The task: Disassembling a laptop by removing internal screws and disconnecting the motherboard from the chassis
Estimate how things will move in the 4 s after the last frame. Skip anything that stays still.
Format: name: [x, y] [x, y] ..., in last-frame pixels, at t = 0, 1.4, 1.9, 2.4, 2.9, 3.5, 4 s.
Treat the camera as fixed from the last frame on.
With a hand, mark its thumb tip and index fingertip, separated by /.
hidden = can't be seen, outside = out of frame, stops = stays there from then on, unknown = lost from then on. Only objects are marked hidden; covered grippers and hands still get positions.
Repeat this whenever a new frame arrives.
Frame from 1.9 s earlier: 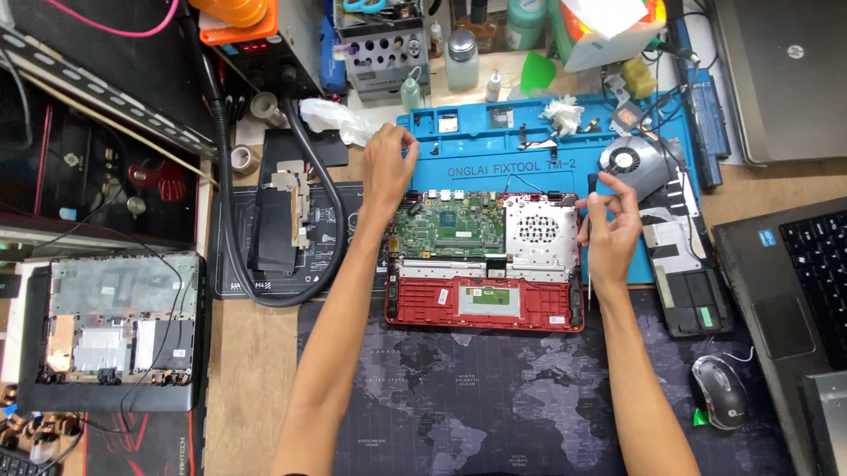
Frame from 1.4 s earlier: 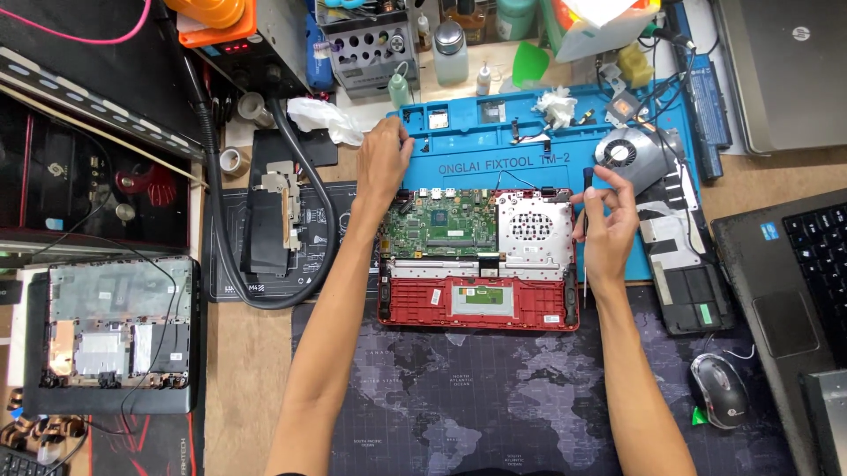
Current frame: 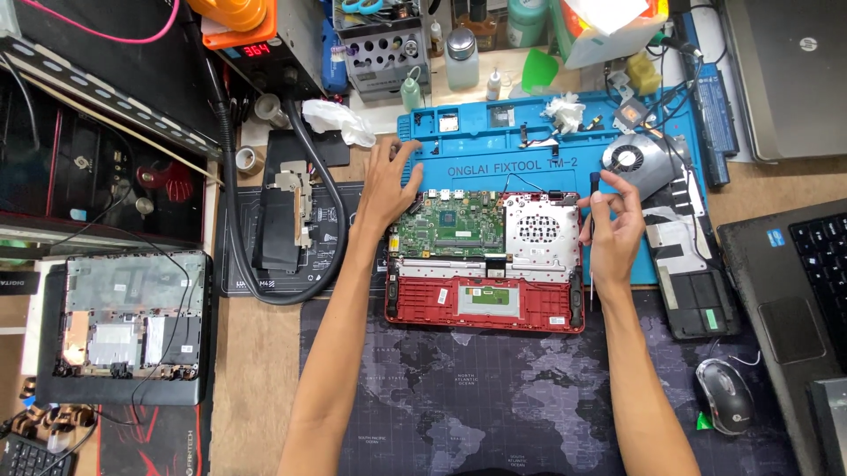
dark-handled precision screwdriver: [593, 235] [592, 236] [593, 235] [592, 235] [592, 236] [593, 240] [552, 283]
left hand: [419, 164]/[421, 149] [417, 170]/[418, 157] [418, 168]/[419, 154] [417, 169]/[425, 158] [416, 166]/[427, 153] [384, 232]/[387, 214] [379, 236]/[387, 226]
right hand: [598, 195]/[602, 174] [598, 198]/[602, 177] [599, 195]/[603, 176] [597, 194]/[603, 175] [596, 196]/[601, 176] [594, 198]/[598, 181] [510, 242]/[507, 229]

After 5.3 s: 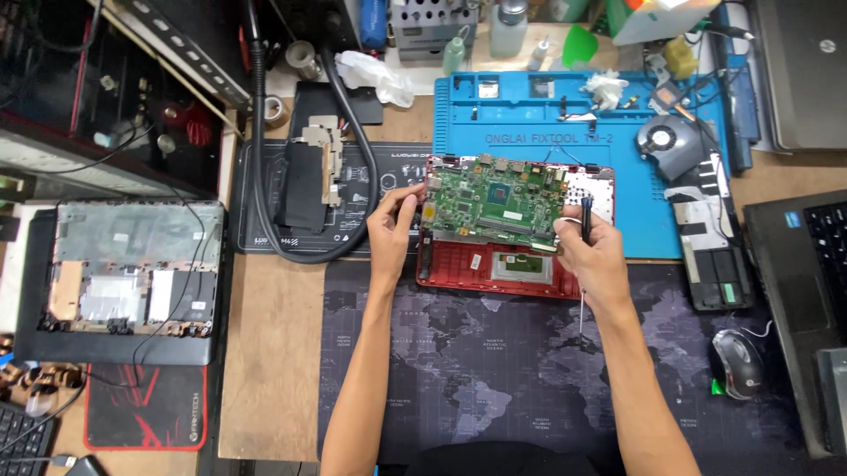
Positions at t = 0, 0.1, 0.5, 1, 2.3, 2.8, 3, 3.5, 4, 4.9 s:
green laptop motherboard: [494, 202] [495, 203] [490, 218] [520, 204] [312, 170] stops
dark-handled precision screwdriver: [584, 262] [586, 263] [581, 276] [599, 280] [378, 255] [406, 192] [425, 82] [402, 11] [404, 11] hidden
left hand: [414, 198]/[425, 185] [414, 197]/[428, 191] [412, 199]/[432, 211] [413, 196]/[431, 194] [297, 264]/[310, 231] [327, 247]/[344, 225] [393, 238]/[405, 223] [391, 232]/[409, 227] stops
right hand: [557, 225]/[558, 214] [558, 227]/[559, 216] [554, 240]/[552, 229] [580, 237]/[579, 225] [329, 214]/[332, 211] [389, 165]/[381, 167] [424, 76]/[427, 66] [413, 15]/outside [417, 11]/[415, 8] [471, 28]/outside

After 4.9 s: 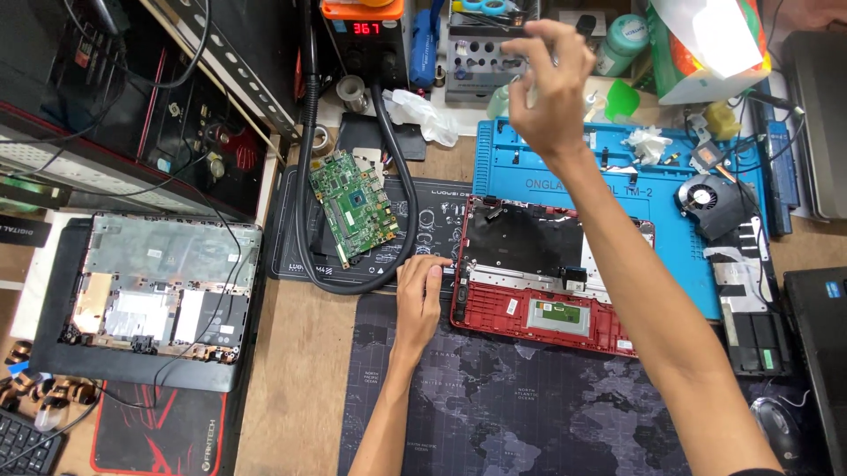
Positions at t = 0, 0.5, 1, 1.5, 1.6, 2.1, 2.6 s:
left hand: [434, 268]/[452, 266] [435, 269]/[453, 267] [436, 268]/[453, 265] [444, 266]/[455, 268] [447, 267]/[455, 268] [460, 268]/[466, 251] [492, 248]/[497, 229]
right hand: [531, 79]/[509, 47] [500, 75]/[510, 53] [531, 58]/[538, 54] [608, 242]/[604, 234] [623, 262]/[615, 258] [641, 323]/[652, 300] [652, 326]/[655, 305]

